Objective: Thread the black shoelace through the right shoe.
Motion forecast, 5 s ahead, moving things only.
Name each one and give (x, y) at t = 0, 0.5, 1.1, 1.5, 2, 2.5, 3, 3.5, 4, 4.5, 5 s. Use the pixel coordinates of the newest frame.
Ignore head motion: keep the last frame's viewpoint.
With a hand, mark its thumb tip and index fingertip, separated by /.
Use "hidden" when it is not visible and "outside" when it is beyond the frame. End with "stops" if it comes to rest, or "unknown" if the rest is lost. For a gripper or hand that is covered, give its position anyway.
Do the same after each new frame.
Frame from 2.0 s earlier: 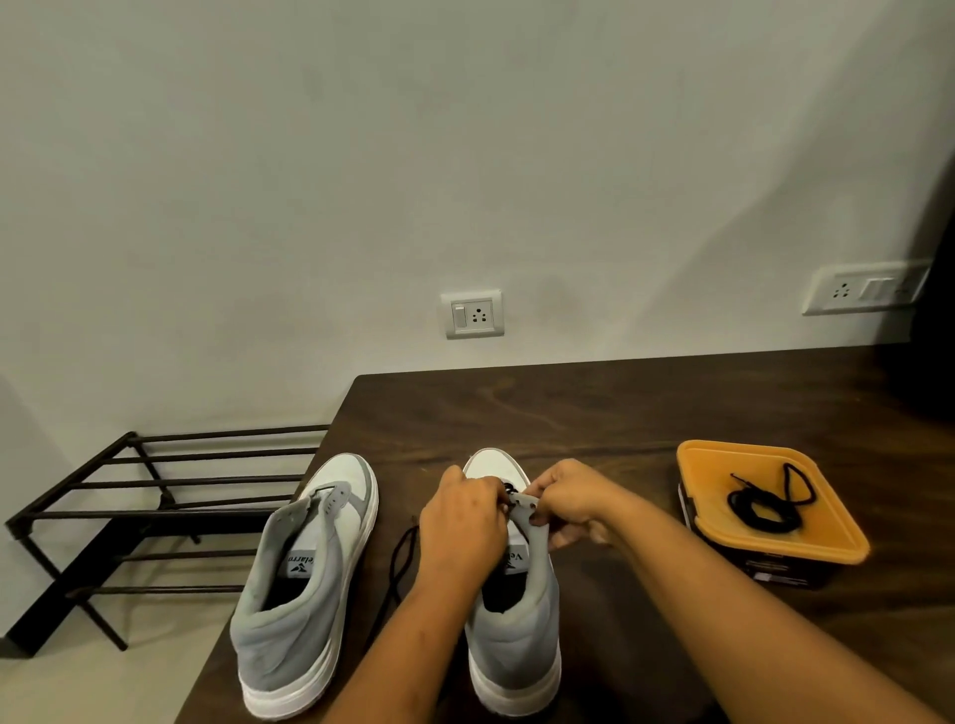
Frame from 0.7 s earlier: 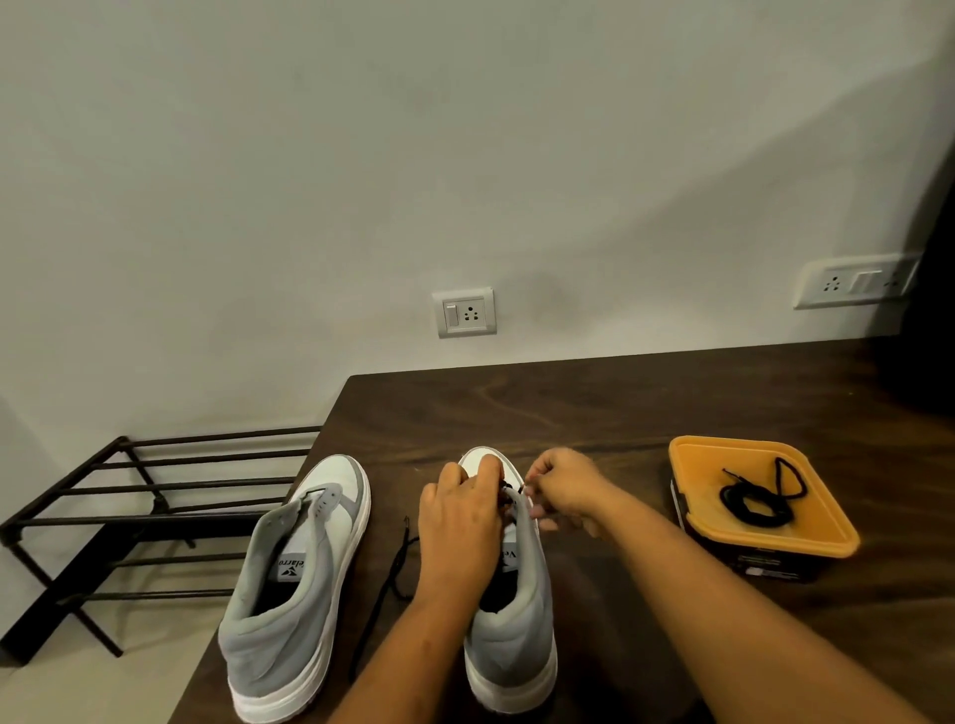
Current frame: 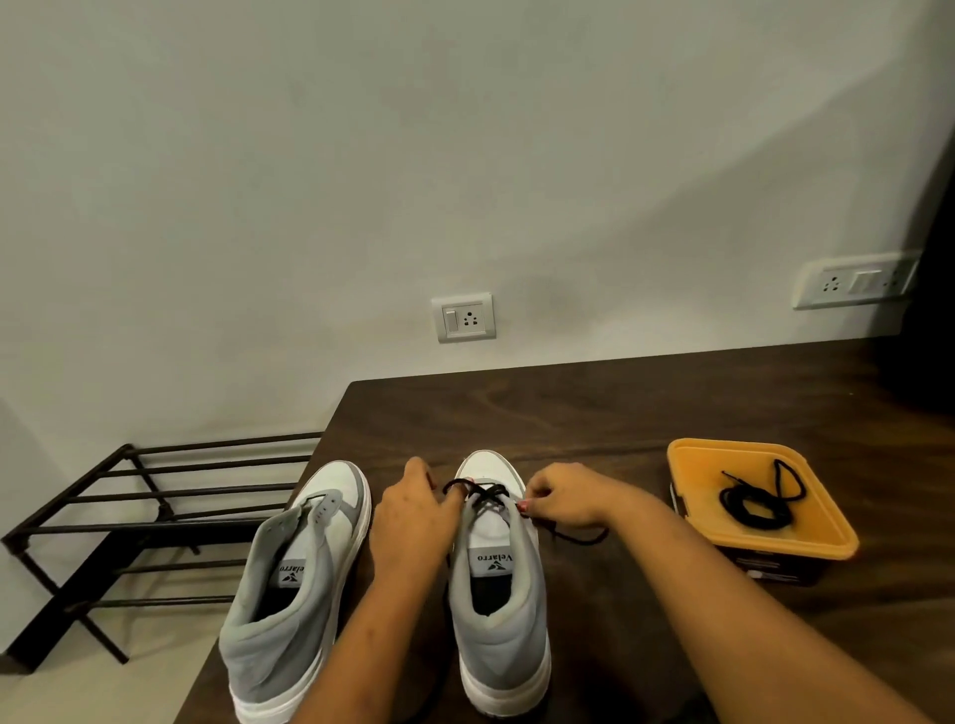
grey and white sneaker (right foot): (497, 585) (510, 567) (501, 592) (502, 593) (504, 593) (494, 598) (485, 598) stops
black shoelace: (492, 496) (512, 470) (519, 497) (514, 504) (507, 506) (515, 515) (497, 512) (476, 509) (488, 506) (468, 517) (460, 514)
left hand: (458, 475)/(435, 481) (474, 511)/(471, 492) (447, 518)/(493, 514) (431, 527)/(483, 520) (488, 506)/(473, 498) (524, 535)/(515, 534) (469, 541)/(459, 535) (441, 533)/(452, 537) (437, 530)/(453, 530) (451, 528)/(458, 528) (435, 518)/(448, 521)
right hand: (517, 503)/(529, 516) (544, 401)/(524, 417) (553, 402)/(550, 430) (572, 411)/(565, 441) (590, 441)/(568, 424) (557, 440)/(543, 444) (493, 504)/(492, 507) (479, 509)/(481, 520) (518, 492)/(517, 506) (467, 510)/(468, 519) (454, 532)/(445, 502)

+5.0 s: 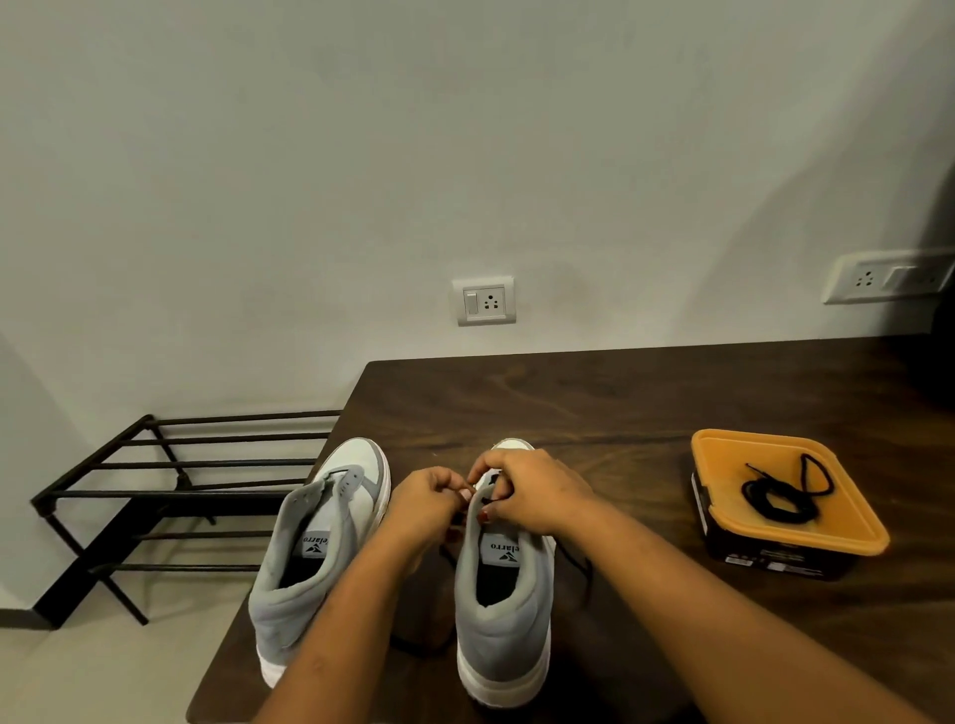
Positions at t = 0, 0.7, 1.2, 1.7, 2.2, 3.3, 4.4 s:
black shoelace: (483, 494) (502, 488) (469, 491) (494, 492) (450, 493) (506, 476) (514, 483)
left hand: (457, 497)/(471, 500) (481, 475)/(463, 511) (339, 402)/(353, 426) (459, 499)/(461, 512) (441, 425)/(440, 402) (535, 539)/(511, 524) (494, 474)/(507, 475)
right hand: (477, 511)/(469, 482) (506, 532)/(492, 479) (501, 527)/(506, 480) (506, 525)/(507, 472) (435, 501)/(444, 511) (565, 401)/(558, 408) (504, 520)/(526, 509)

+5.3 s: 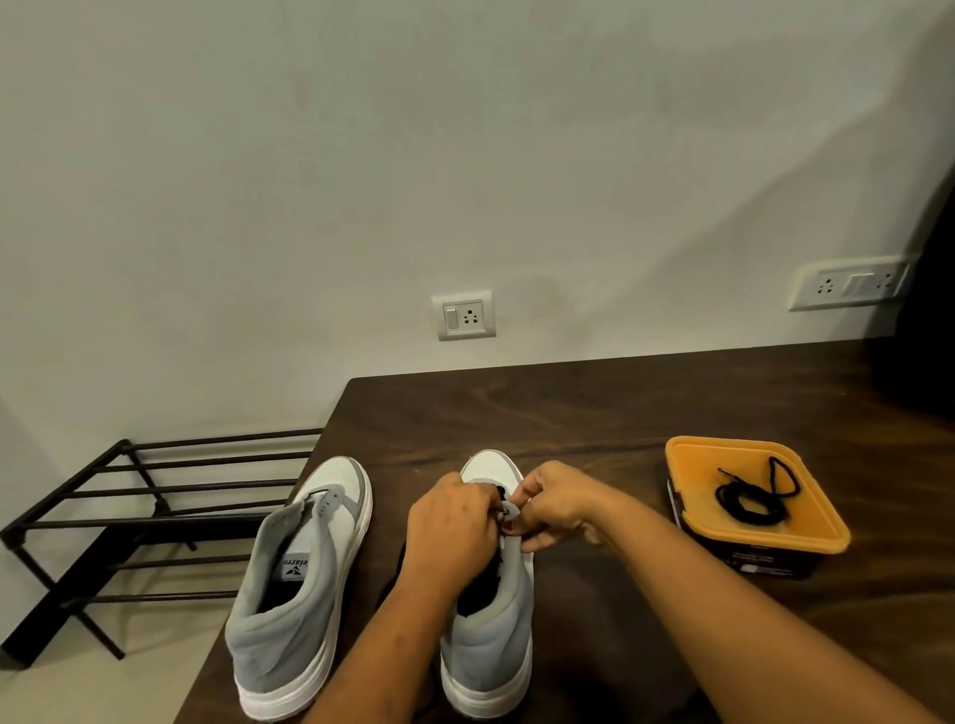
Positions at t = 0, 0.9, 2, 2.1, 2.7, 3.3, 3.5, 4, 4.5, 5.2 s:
black shoelace: (498, 502) (497, 496) (505, 490) (510, 488) (500, 496) (480, 506) (468, 500) (476, 489) (471, 503) (470, 497)
left hand: (500, 496)/(502, 486) (480, 495)/(478, 473) (469, 509)/(446, 483) (471, 511)/(458, 493) (481, 500)/(490, 500) (455, 433)/(474, 452) (438, 418)/(465, 432) (438, 419)/(451, 447) (442, 421)/(468, 415) (428, 429)/(454, 425)
right hand: (506, 533)/(501, 521) (549, 483)/(533, 492) (578, 384)/(563, 385) (600, 373)/(586, 371) (516, 378)/(500, 385) (473, 431)/(458, 409) (471, 526)/(483, 514) (513, 358)/(496, 351) (465, 511)/(448, 484) (483, 506)/(471, 488)

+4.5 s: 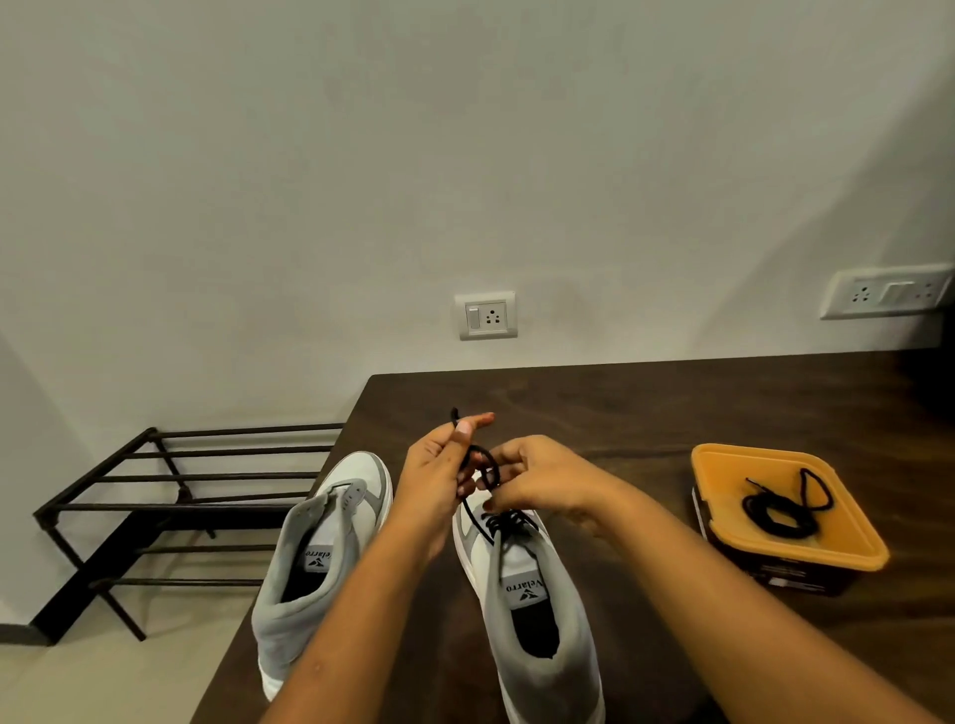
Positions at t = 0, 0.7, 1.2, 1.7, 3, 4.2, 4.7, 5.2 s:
black shoelace: (495, 503) (493, 497) (509, 499) (507, 522) (507, 492) (502, 498) (502, 488) (500, 480)
left hand: (468, 419)/(495, 414) (454, 426)/(479, 424) (436, 470)/(453, 491) (435, 582)/(425, 545) (493, 492)/(490, 497) (489, 502)/(485, 519) (478, 454)/(490, 471) (480, 439)/(501, 442)
right hand: (489, 510)/(473, 483) (507, 506)/(495, 488) (604, 455)/(575, 452) (589, 489)/(566, 487) (539, 482)/(531, 493) (547, 498)/(549, 512) (530, 410)/(517, 433) (501, 433)/(475, 430)

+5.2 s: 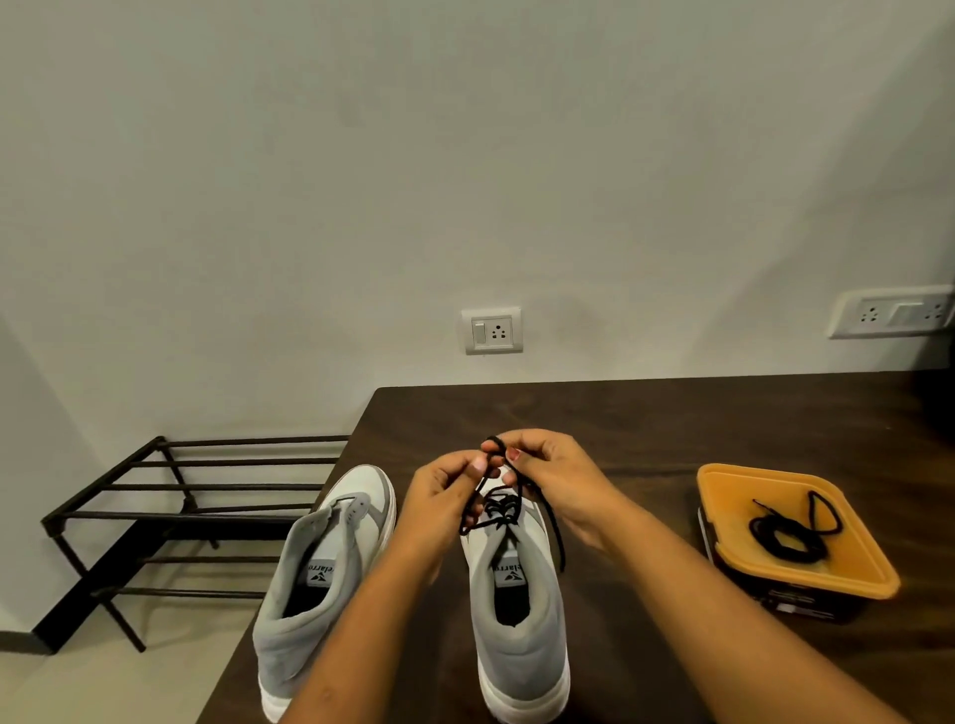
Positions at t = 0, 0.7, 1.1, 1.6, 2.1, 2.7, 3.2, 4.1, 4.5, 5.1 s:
black shoelace: (503, 499) (503, 506) (509, 504) (498, 507) (499, 503) (498, 497) (502, 514) (509, 516) (522, 495) (522, 495)
left hand: (483, 457)/(504, 460) (492, 477)/(483, 474) (508, 485)/(489, 496) (484, 470)/(469, 487) (484, 472)/(472, 491) (438, 461)/(438, 475) (451, 477)/(445, 495) (503, 525)/(492, 506) (514, 525)/(475, 490) (510, 529)/(499, 496)
right hand: (505, 452)/(479, 449) (497, 490)/(486, 473) (512, 455)/(509, 473) (497, 511)/(479, 510) (492, 517)/(486, 510) (558, 467)/(548, 466) (600, 479)/(594, 474) (571, 465)/(555, 469) (572, 473)/(544, 470) (559, 492)/(529, 475)

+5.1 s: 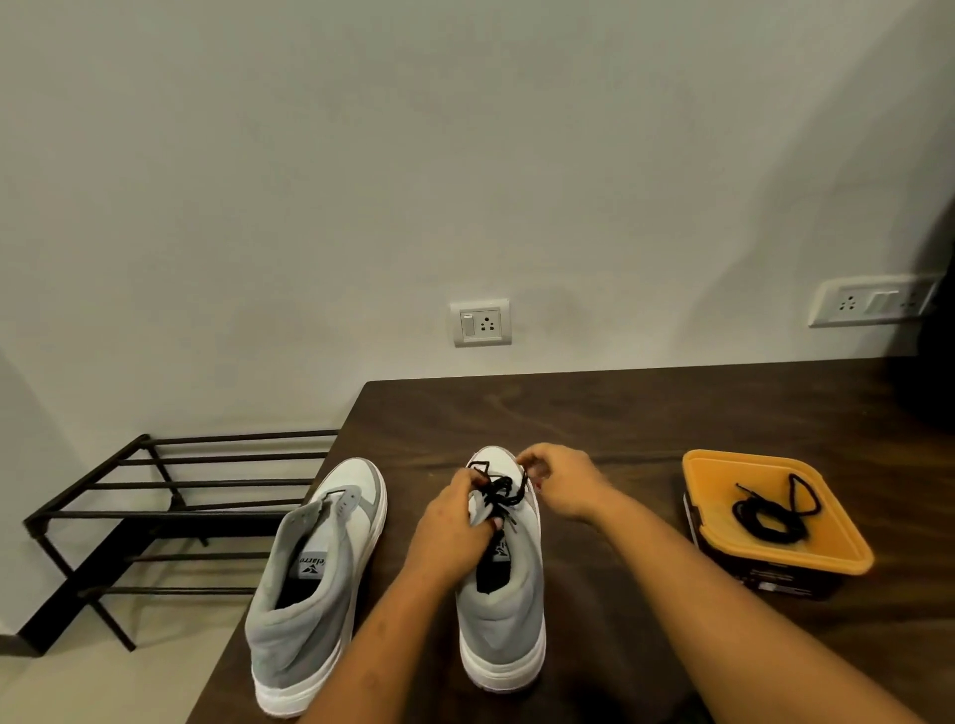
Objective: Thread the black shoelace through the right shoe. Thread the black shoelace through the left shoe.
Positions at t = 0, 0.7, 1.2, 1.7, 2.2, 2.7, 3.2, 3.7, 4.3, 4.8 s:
grey and white sneaker (right foot): (501, 570) (499, 566) (516, 539) (519, 536) (519, 536) (516, 551) (503, 541) (508, 538) (590, 545) (594, 559)
grey and white sneaker (left foot): (315, 584) (315, 584) (315, 584) (315, 584) (315, 584) (315, 584) (316, 582) (363, 583) (471, 585) (470, 593)
black shoelace: (773, 515) (773, 515) (773, 515) (813, 501) (794, 506) (606, 397) (406, 516) (444, 543) (543, 548) (501, 456)
left hand: (499, 517)/(489, 485) (475, 542)/(472, 512) (510, 471)/(519, 452) (698, 518)/(701, 484) (712, 534)/(709, 499) (564, 472)/(560, 445) (355, 520)/(328, 504) (393, 552)/(382, 532) (502, 553)/(485, 528) (478, 462)/(485, 462)
right hand: (547, 480)/(518, 464) (504, 541)/(518, 521) (546, 475)/(552, 454) (753, 499)/(751, 504) (740, 536)/(740, 526) (575, 412)/(570, 400) (393, 552)/(398, 498) (476, 521)/(470, 503) (557, 524)/(556, 497) (477, 436)/(472, 442)

